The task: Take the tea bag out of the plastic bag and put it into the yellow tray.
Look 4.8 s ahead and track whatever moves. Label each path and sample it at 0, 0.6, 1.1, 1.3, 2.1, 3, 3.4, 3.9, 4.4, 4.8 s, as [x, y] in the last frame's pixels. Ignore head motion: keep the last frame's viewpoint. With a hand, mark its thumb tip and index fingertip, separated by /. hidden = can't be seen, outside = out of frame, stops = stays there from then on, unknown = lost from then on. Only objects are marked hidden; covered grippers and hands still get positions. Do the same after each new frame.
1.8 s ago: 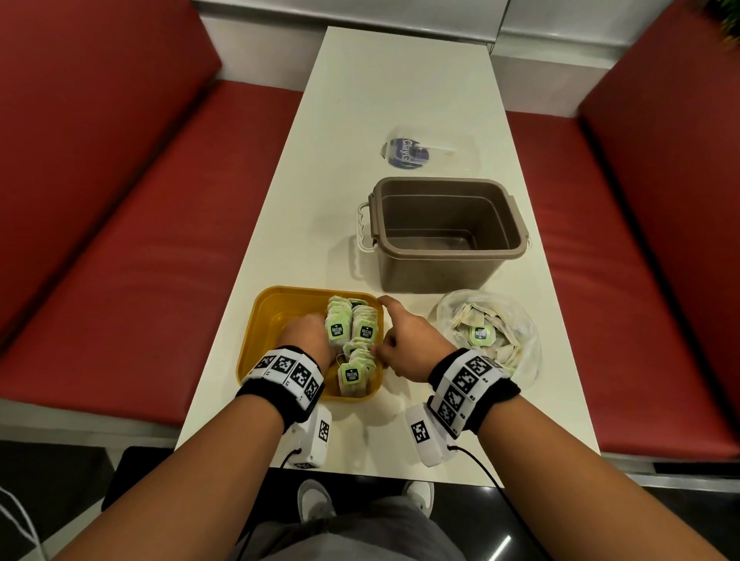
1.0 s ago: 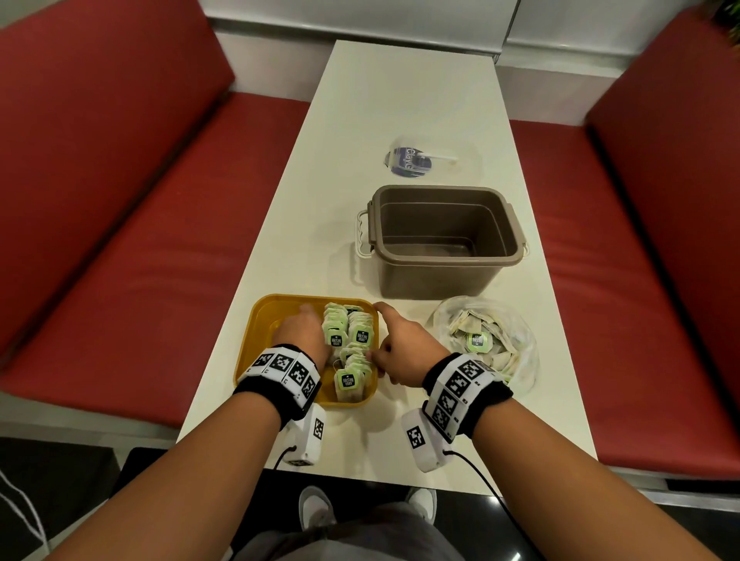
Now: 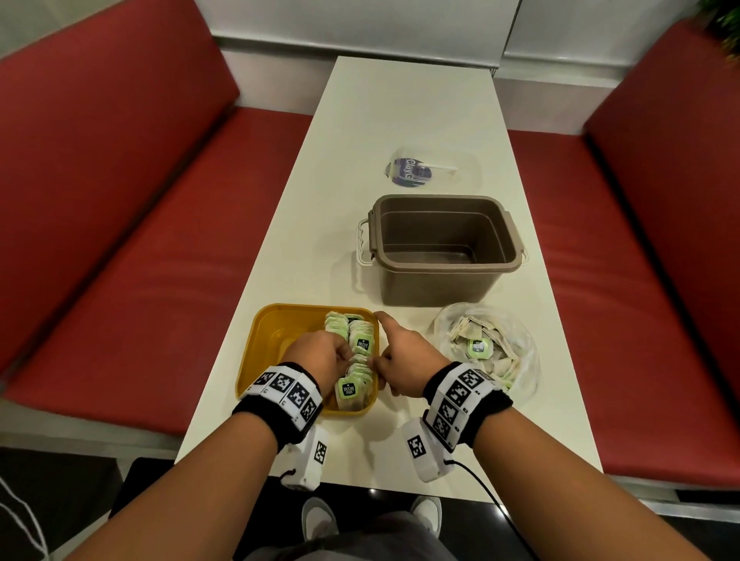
clear plastic bag of tea bags: [487, 348] [477, 359] [501, 345] [494, 355] [506, 363] [489, 346] stops
green-tagged tea bag: hidden hidden hidden hidden hidden hidden [505, 340] [476, 327] [436, 325] [403, 334]
green-tagged tea bag: hidden hidden hidden hidden hidden hidden [515, 323] [504, 320] [467, 321] [432, 331]
left hand: [344, 362]/[351, 363] [447, 338]/[457, 320] [506, 375]/[480, 297] [494, 397]/[466, 302] [505, 339]/[514, 323] [516, 361]/[495, 362] [507, 314]/[503, 313] [486, 325]/[480, 318] [434, 319]/[434, 322] [399, 329]/[402, 332]
right hand: [376, 355]/[370, 312] [493, 325]/[487, 320] [535, 339]/[510, 302] [522, 349]/[507, 315] [522, 380]/[512, 317] [551, 328]/[554, 335] [522, 329]/[529, 323] [478, 326]/[485, 329] [440, 330]/[444, 325] [403, 340]/[407, 334]

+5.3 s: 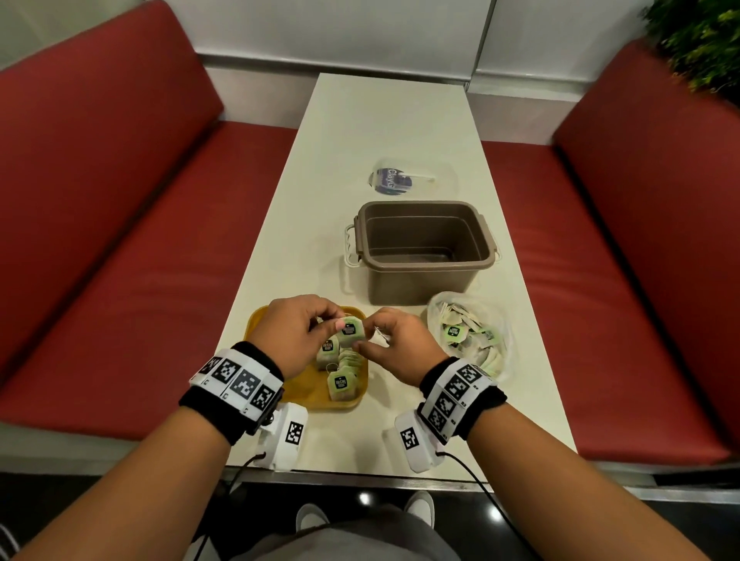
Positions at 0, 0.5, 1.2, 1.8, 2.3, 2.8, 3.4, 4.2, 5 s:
green-tagged tea bag: [349, 331] [325, 359] [331, 353] hidden hidden hidden hidden hidden hidden
green-tagged tea bag: [379, 338] [377, 359] [379, 360] [363, 331] [351, 330] [331, 367] [337, 357] stops
green-tagged tea bag: hidden hidden hidden hidden hidden hidden hidden [461, 330] [500, 327]
left hand: [342, 322]/[345, 322] [320, 363]/[319, 357] [330, 364]/[314, 340] [351, 326]/[353, 323] [348, 318]/[352, 318] [326, 364]/[328, 360] [335, 360]/[320, 342] [452, 329]/[458, 318] [482, 318]/[484, 316]
right hand: [352, 343]/[361, 339] [358, 364]/[365, 326] [364, 367]/[374, 339] [351, 341]/[359, 337] [349, 346]/[353, 327] [372, 352]/[376, 325] [371, 355]/[372, 327] [470, 341]/[474, 318] [480, 338]/[478, 312]

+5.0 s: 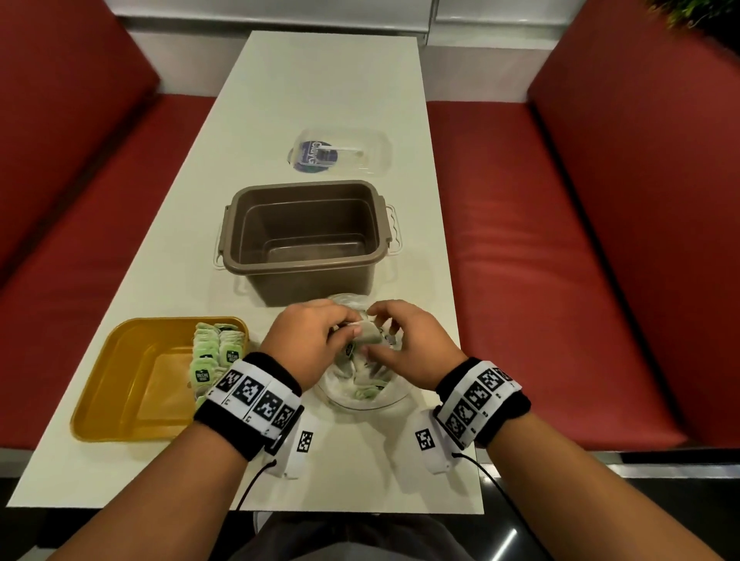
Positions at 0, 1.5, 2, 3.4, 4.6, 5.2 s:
green-tagged tea bag: [363, 332] [316, 321] [234, 323] [199, 381] hidden hidden
green-tagged tea bag: [390, 332] [346, 319] [275, 321] [258, 366] [259, 369] [204, 352]
left hand: [358, 326]/[362, 323] [309, 313]/[312, 314] [228, 320]/[232, 318] [206, 387]/[188, 355] [216, 420]/[196, 401] [189, 347]/[192, 347]
right hand: [362, 348]/[367, 315] [314, 337]/[318, 318] [244, 337]/[244, 323] [237, 373]/[249, 341] [237, 375]/[250, 346] [203, 362]/[204, 337]

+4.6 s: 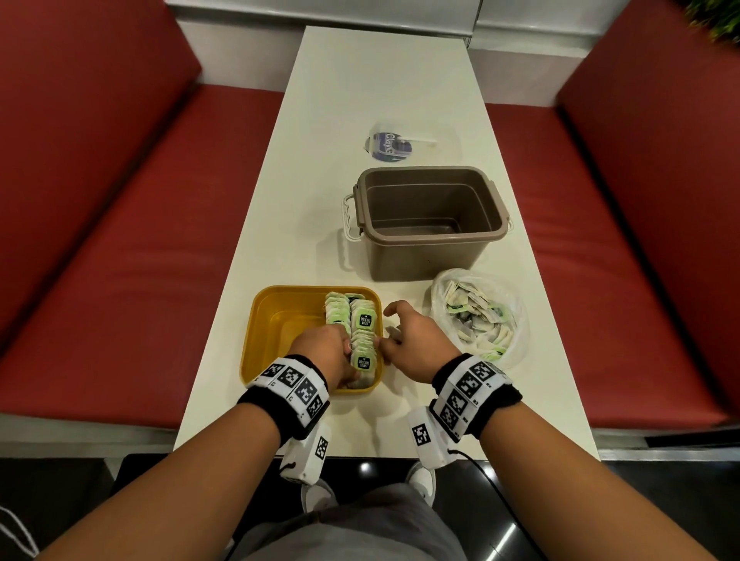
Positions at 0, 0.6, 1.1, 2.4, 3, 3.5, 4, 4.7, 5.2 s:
green-tagged tea bag: [393, 333] [367, 311] [332, 328] [337, 351] hidden hidden hidden hidden hidden
green-tagged tea bag: hidden hidden hidden hidden hidden [513, 315] [513, 315] [502, 300] [533, 273]
left hand: [360, 378]/[344, 360] [362, 305]/[361, 306] [325, 313]/[335, 313] [338, 365]/[319, 330] [458, 307]/[451, 279] [455, 305]/[473, 272] [477, 297]/[463, 302] [493, 293]/[485, 289] [488, 301]/[484, 296]
right hand: [377, 337]/[383, 312] [363, 321]/[364, 299] [366, 323]/[367, 307] [374, 336]/[380, 294] [493, 307]/[487, 290] [528, 300]/[504, 268] [502, 358]/[496, 281] [501, 285]/[499, 287] [522, 280]/[533, 288]

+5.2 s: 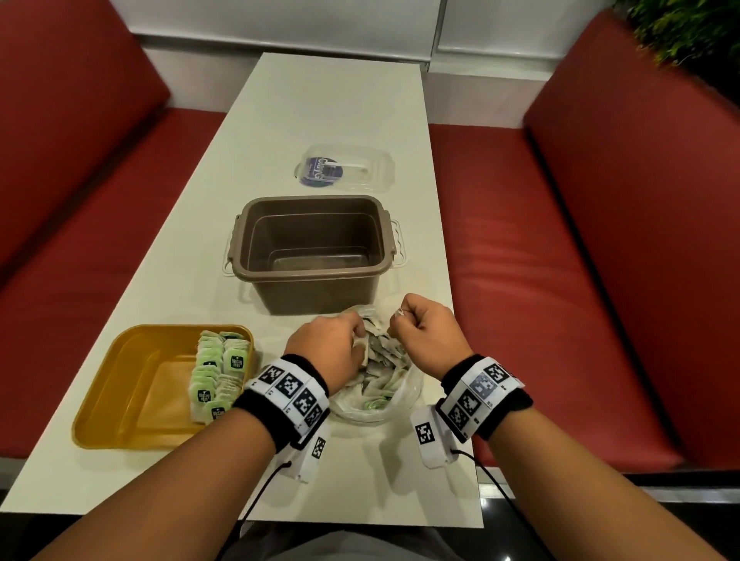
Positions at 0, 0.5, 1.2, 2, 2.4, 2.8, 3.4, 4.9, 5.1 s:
green-tagged tea bag: [404, 313] [370, 333] [248, 352] [194, 365] [209, 368] [209, 368] [180, 372] [195, 410] [192, 414]
green-tagged tea bag: hidden [329, 347] [209, 346] [170, 416] [193, 407] [184, 408] [184, 408] hidden hidden
left hand: [364, 342]/[361, 336] [328, 341]/[330, 337] [216, 337]/[223, 332] [186, 411]/[180, 397] [198, 415]/[196, 377] [196, 420]/[189, 382] [183, 362]/[185, 357] [201, 421]/[184, 377] [198, 417]/[186, 384]
right hand: [396, 320]/[408, 328] [359, 344]/[360, 337] [228, 358]/[228, 357] [209, 365]/[210, 369] [224, 370]/[210, 371] [218, 363]/[218, 365] [187, 384]/[190, 384] [225, 410]/[238, 409] [225, 392]/[233, 395]

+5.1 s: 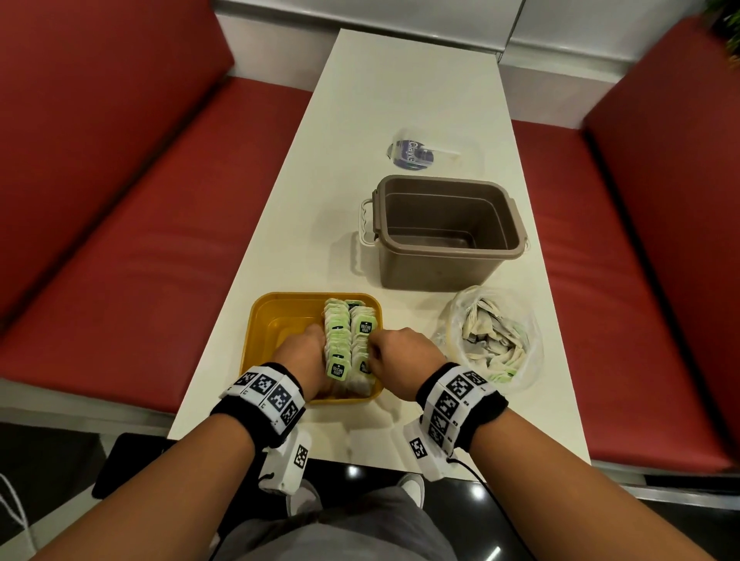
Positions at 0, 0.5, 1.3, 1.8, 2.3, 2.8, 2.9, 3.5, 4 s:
clear plastic bag of tea bags: [494, 337] [494, 337] [439, 348] [427, 359] stops
green-tagged tea bag: hidden hidden hidden [527, 315] [547, 306] [542, 314] [543, 311] [494, 301] [446, 290]
green-tagged tea bag: hidden hidden hidden hidden hidden [517, 325] [516, 321] [494, 276] [416, 279]
left hand: [340, 373]/[324, 344] [359, 335]/[358, 311] [479, 340]/[480, 340] [519, 298]/[525, 296] [504, 332]/[509, 324] [515, 307]/[515, 312] [506, 303]/[510, 308] [479, 284]/[474, 287] [424, 274]/[420, 275]
right hand: [370, 353]/[376, 356] [403, 331]/[409, 318] [493, 378]/[502, 316] [530, 314]/[540, 317] [554, 294]/[543, 286] [541, 296]/[546, 304] [541, 294]/[546, 301] [499, 277]/[494, 284] [412, 289]/[420, 283]

